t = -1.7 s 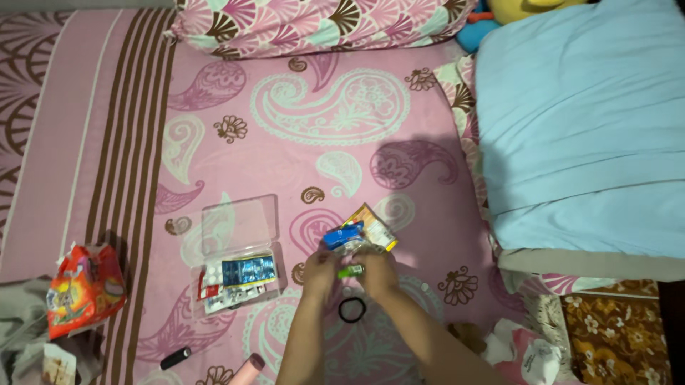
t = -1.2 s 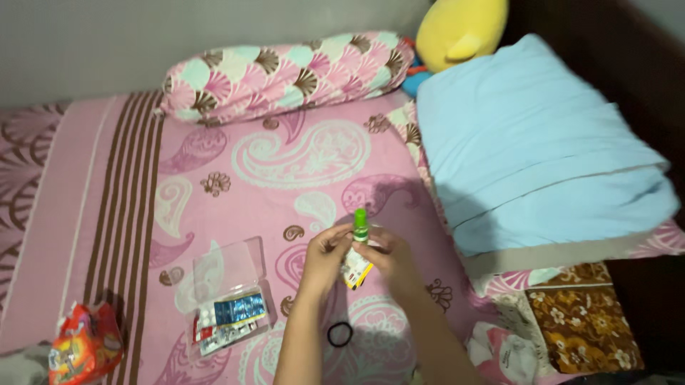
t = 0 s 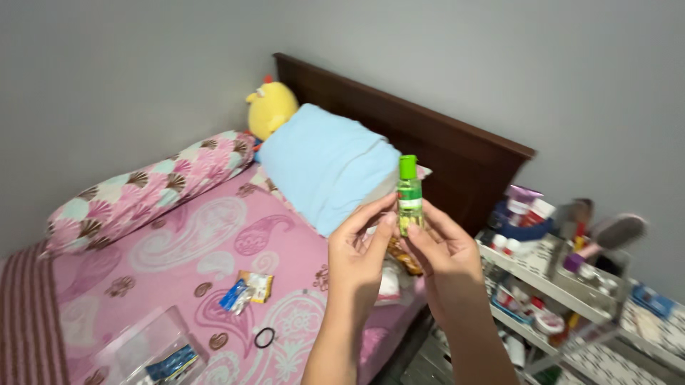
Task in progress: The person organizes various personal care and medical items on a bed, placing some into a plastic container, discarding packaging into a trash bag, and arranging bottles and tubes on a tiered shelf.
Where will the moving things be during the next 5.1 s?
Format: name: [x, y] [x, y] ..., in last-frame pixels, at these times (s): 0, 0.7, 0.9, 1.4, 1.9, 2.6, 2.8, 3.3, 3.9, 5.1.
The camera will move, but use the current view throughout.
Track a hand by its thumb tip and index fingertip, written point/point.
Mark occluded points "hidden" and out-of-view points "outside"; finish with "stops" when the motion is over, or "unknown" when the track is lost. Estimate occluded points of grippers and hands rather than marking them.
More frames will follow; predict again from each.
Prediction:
small green bottle with green cap: [409, 197] [547, 174] [573, 161] [605, 142] [625, 141] [645, 141] [646, 143] [616, 170] [617, 160] [628, 156]
left hand: [393, 220]/[395, 197] [544, 205]/[536, 171] [561, 188]/[555, 157] [605, 175]/[596, 144] [621, 174]/[617, 146] [642, 177]/[636, 144] [638, 170]/[632, 144] [602, 158]/[603, 143] [608, 157]/[617, 137] [614, 170]/[623, 137]
right hand: [413, 227]/[412, 200] [546, 214]/[568, 187] [564, 202]/[591, 179] [592, 188]/[623, 165] [605, 188]/[641, 167] [619, 192]/[656, 171] [621, 192]/[655, 173] [653, 179]/[634, 165] [638, 184]/[626, 173] [617, 189]/[630, 178]

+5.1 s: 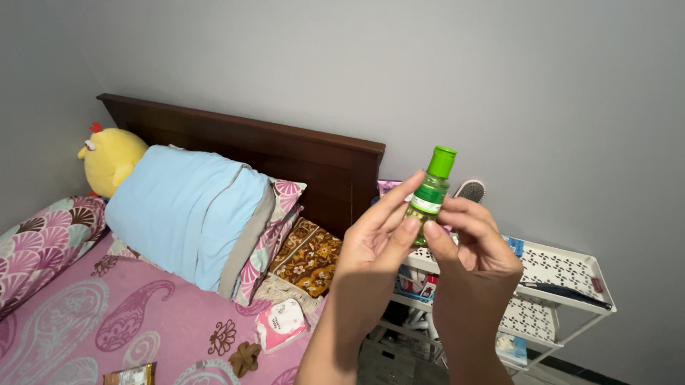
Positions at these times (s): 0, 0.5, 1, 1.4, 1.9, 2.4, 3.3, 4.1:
small green bottle with green cap: [430, 195] [425, 215] [429, 218] [419, 215] [420, 215] [437, 209] [465, 232] [410, 216]
left hand: [417, 218]/[423, 173] [404, 231]/[415, 205] [414, 246]/[414, 214] [397, 230]/[404, 210] [389, 228]/[406, 216] [432, 242]/[426, 221] [427, 261]/[423, 243] [392, 214]/[395, 205]
right hand: [431, 229]/[439, 215] [423, 228]/[435, 194] [426, 227]/[445, 199] [422, 223]/[433, 193] [435, 217]/[415, 195] [440, 216]/[444, 198] [467, 225]/[471, 221] [411, 218]/[412, 211]

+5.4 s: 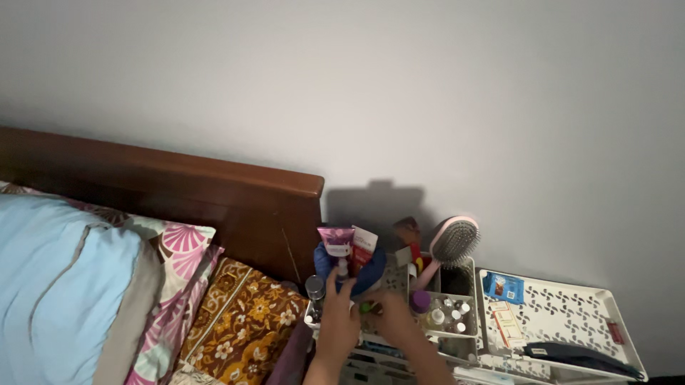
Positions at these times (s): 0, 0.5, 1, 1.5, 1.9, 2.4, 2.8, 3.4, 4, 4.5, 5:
small green bottle with green cap: [365, 310] [364, 310] [422, 288] [440, 304] [453, 339] [474, 340] [480, 336] [476, 340] [470, 336] [466, 335] outside
left hand: [352, 305]/[355, 280] [354, 298]/[354, 268] [393, 287]/[389, 277] [414, 324]/[423, 306] [420, 319]/[414, 307] [412, 311]/[413, 313] [453, 345]/[452, 347] [450, 337]/[447, 338] [428, 339]/[418, 332] [426, 335]/[418, 323] [421, 331]/[414, 320]
right hand: [363, 318]/[360, 301] [361, 318]/[362, 302] [425, 289]/[425, 274] [447, 306]/[447, 293] [462, 346]/[459, 332] [489, 344]/[489, 332] [490, 341]/[490, 330] [485, 341]/[482, 331] [473, 344]/[476, 320] [469, 346]/[476, 333] [455, 332]/[466, 317]

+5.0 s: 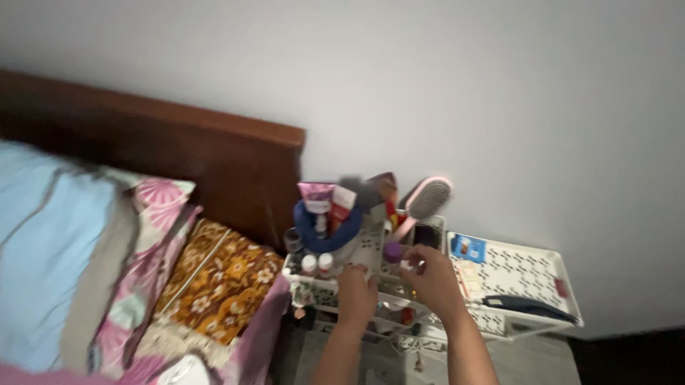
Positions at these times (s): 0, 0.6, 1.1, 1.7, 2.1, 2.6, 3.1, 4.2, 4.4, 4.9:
small green bottle with green cap: [432, 311] [459, 351] stops
left hand: [372, 279]/[367, 271] [299, 377]/[297, 374] outside outside outside outside outside outside outside outside
right hand: [398, 272]/[408, 260] [309, 370]/[308, 358] outside outside outside outside outside outside outside outside

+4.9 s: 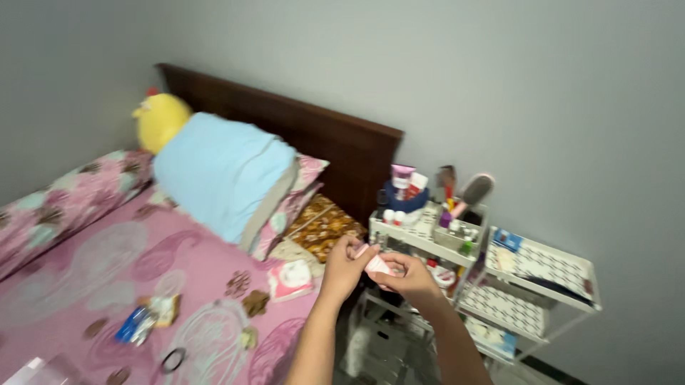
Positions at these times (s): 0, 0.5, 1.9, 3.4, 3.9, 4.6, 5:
pink cylindrical bottle: [374, 263] [412, 225] [416, 217] [415, 224] [412, 222] [422, 220] [459, 209]
tiny bottle with white cap: hidden hidden [460, 223] [442, 252] stops
tiny bottle with white cap: hidden hidden [441, 201] hidden [428, 220] [427, 230] hidden
left hand: [374, 247]/[361, 247] [419, 210]/[416, 211] [420, 196]/[417, 189] [418, 198]/[414, 191] [415, 196]/[410, 190] [425, 191]/[421, 182] [452, 174]/[450, 161]
right hand: [374, 275]/[372, 264] [421, 218]/[425, 209] [447, 193]/[454, 192] [443, 204]/[449, 204] [427, 195]/[433, 202] [423, 211]/[430, 210] [447, 179]/[452, 168]

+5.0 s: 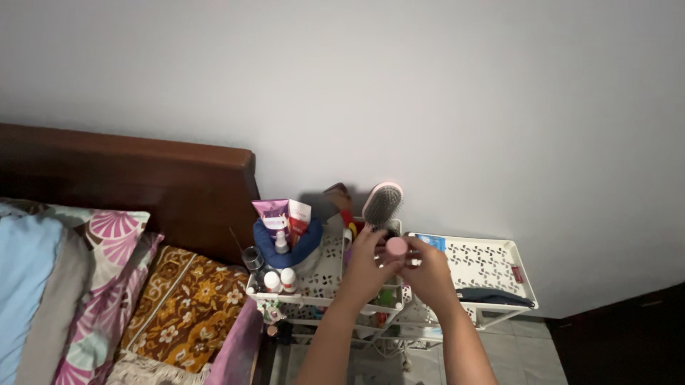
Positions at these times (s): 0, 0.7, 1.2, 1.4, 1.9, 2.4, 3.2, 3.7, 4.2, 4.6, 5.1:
pink cylindrical bottle: [396, 250] [397, 260] [391, 267] [389, 271] [402, 266] [402, 266] [402, 266] [402, 266] [402, 266] hidden hidden
left hand: [401, 260]/[391, 234] [379, 271]/[380, 263] [378, 276]/[380, 271] [382, 280]/[384, 272] [366, 254]/[364, 236] [336, 288]/[331, 272] outside outside unknown
right hand: [393, 262]/[395, 240] [394, 259]/[395, 250] [394, 274]/[392, 266] [393, 269]/[394, 262] [400, 266]/[404, 251] [394, 275]/[399, 273] outside outside outside unknown

